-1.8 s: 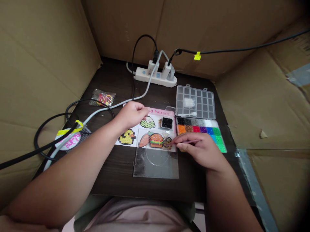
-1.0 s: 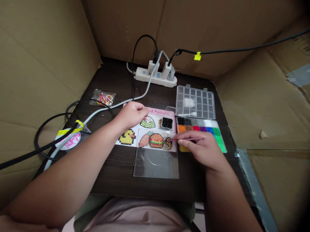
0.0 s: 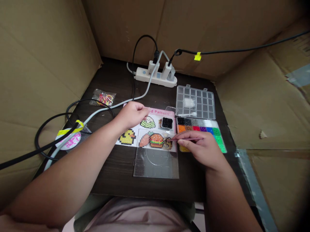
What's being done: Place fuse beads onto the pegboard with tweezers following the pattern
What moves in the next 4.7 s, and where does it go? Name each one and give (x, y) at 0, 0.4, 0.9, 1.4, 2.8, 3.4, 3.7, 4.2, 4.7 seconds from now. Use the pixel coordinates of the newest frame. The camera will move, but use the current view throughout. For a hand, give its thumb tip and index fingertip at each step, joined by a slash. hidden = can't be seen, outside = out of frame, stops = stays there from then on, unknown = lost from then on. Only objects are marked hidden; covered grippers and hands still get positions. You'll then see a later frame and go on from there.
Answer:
pink tweezers: (185, 139) (187, 138) (185, 139) (187, 138) (199, 129) (187, 129) stops
right hand: (178, 140)/(175, 139) (179, 138)/(176, 137) (177, 139)/(174, 138) (179, 140)/(176, 138) (190, 126)/(190, 123) (180, 126)/(179, 123) (179, 126)/(176, 124) stops

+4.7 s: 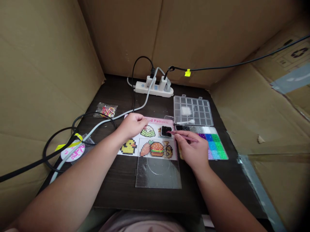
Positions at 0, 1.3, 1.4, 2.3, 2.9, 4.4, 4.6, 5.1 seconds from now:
pink tweezers: (183, 136) (191, 138) (191, 139) (186, 146) (185, 146) (185, 136) (183, 136) (181, 136)
right hand: (176, 134)/(174, 133) (182, 136)/(183, 134) unknown

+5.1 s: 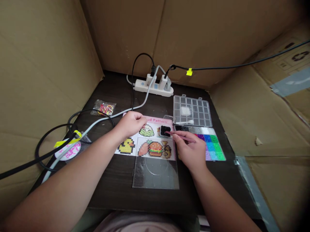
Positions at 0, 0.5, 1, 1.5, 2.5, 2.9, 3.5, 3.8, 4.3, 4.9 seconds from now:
pink tweezers: (180, 137) (185, 136) (185, 145) (184, 146) (183, 146) (183, 146) (183, 146) (187, 142) (195, 138) (185, 137)
right hand: (174, 134)/(172, 133) (178, 135)/(176, 134) (177, 144)/(176, 144) (175, 145)/(174, 146) (175, 146)/(173, 147) (175, 146)/(173, 146) (175, 146)/(173, 146) (179, 141)/(179, 139) (185, 135)/(185, 132) (178, 135)/(176, 133)

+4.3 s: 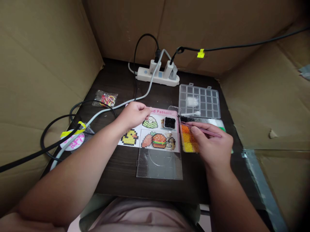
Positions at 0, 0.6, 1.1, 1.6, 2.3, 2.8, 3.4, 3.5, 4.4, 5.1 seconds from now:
pink tweezers: (202, 130) (191, 128) (192, 129) (192, 129) (190, 137) (187, 139) (187, 139) (187, 140) (187, 139) (189, 138)
right hand: (191, 127)/(191, 123) (183, 126)/(181, 124) (184, 127)/(181, 125) (183, 127)/(180, 125) (182, 136)/(180, 136) stops

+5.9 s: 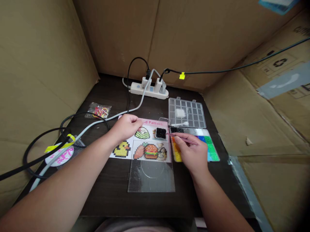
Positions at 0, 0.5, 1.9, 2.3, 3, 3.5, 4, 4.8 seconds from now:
pink tweezers: (183, 139) (181, 138) (181, 139) (181, 139) (182, 142) (177, 149) stops
right hand: (175, 137)/(173, 135) (174, 136)/(173, 135) (174, 137)/(172, 136) (174, 137)/(172, 136) (176, 140)/(174, 140) (171, 150)/(169, 149) stops

